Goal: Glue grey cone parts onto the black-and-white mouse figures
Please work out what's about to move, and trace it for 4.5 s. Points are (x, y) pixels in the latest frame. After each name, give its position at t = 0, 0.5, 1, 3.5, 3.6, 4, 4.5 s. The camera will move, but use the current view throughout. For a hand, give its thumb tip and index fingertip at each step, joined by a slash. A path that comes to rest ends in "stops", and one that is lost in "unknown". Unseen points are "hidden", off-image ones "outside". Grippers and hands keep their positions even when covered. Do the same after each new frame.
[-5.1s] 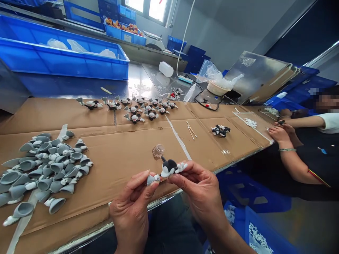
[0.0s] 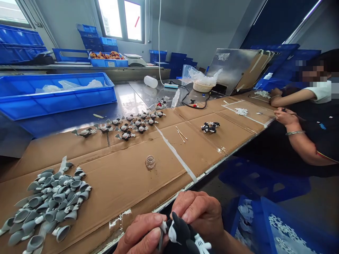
black-and-white mouse figure: (180, 231) (167, 195) (166, 196) (168, 226) (162, 227) (149, 238) outside
grey cone part with white glove: hidden (154, 210) (155, 212) outside outside outside outside
right hand: (178, 229)/(186, 222) (169, 203)/(170, 199) (168, 211)/(172, 202) (171, 220)/(163, 222) (166, 223)/(162, 225) (155, 247)/(158, 240) (157, 253)/(159, 244)

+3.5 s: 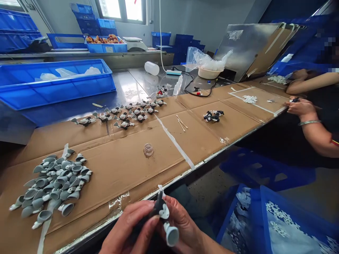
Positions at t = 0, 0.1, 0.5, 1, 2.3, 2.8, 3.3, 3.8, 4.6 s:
black-and-white mouse figure: (161, 207) (155, 208) (143, 217) (146, 232) (142, 208) (139, 215) (137, 225) (136, 217) outside
grey cone part with white glove: (171, 234) (156, 238) (130, 242) (128, 253) (125, 224) (121, 234) (118, 241) (114, 230) hidden
right hand: (164, 203)/(157, 204) (158, 205)/(156, 206) (147, 224)/(151, 219) (148, 230)/(151, 223) (143, 217)/(145, 206) (140, 226)/(142, 216) (139, 235)/(143, 223) (134, 231)/(135, 218) outside

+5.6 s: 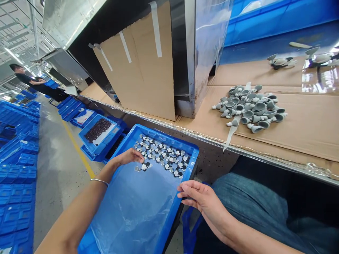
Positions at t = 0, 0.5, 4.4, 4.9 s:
right hand: (181, 181)/(180, 188) (209, 181)/(205, 185) unknown

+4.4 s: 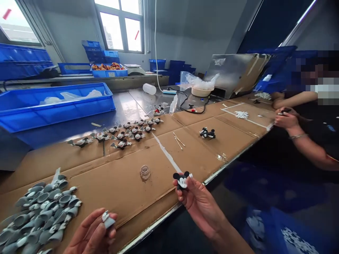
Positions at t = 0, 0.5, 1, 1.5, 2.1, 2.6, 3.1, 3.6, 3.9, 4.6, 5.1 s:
black-and-white mouse figure: (182, 181) (183, 182) (184, 181) (168, 177) (166, 179) (169, 178) (169, 178) (165, 172) (159, 160) (147, 161) (145, 161)
grey cone part with white glove: hidden hidden (112, 217) (107, 218) (107, 220) (107, 216) (99, 217) (115, 210) (120, 210) (109, 211) (107, 210)
right hand: (188, 177)/(180, 176) (179, 188)/(176, 177) (180, 183)/(176, 175) (167, 178)/(165, 172) (166, 177)/(163, 175) (168, 178)/(166, 174) (169, 177)/(166, 172) (164, 171)/(163, 164) (156, 162)/(158, 158) (143, 166)/(147, 165) (140, 168)/(145, 164)

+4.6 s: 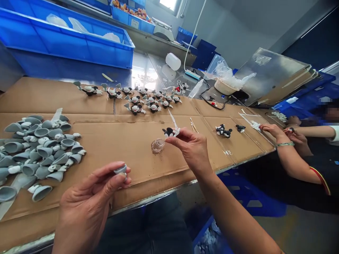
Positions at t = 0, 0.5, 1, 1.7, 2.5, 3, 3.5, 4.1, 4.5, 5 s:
black-and-white mouse figure: (170, 133) (167, 133) (165, 133) (178, 131) (183, 140) (163, 179) (158, 184) (158, 185) (156, 187) (156, 190)
grey cone part with white glove: (121, 170) (120, 169) (121, 169) (121, 169) (122, 174) (130, 186) (131, 187) (131, 189) (130, 191) (133, 192)
left hand: (127, 171)/(120, 163) (126, 170)/(118, 162) (126, 170)/(117, 162) (130, 172)/(119, 161) (126, 175)/(119, 166) (137, 188)/(127, 181) (138, 191)/(127, 189) (137, 191)/(124, 192) (138, 194)/(124, 194) (137, 198)/(128, 197)
right hand: (164, 137)/(168, 138) (159, 139)/(164, 136) (158, 138)/(163, 135) (173, 134)/(178, 131) (187, 139)/(181, 142) (159, 184)/(159, 170) (149, 193)/(155, 176) (147, 195)/(156, 178) (142, 200)/(155, 178) (145, 203)/(157, 181)

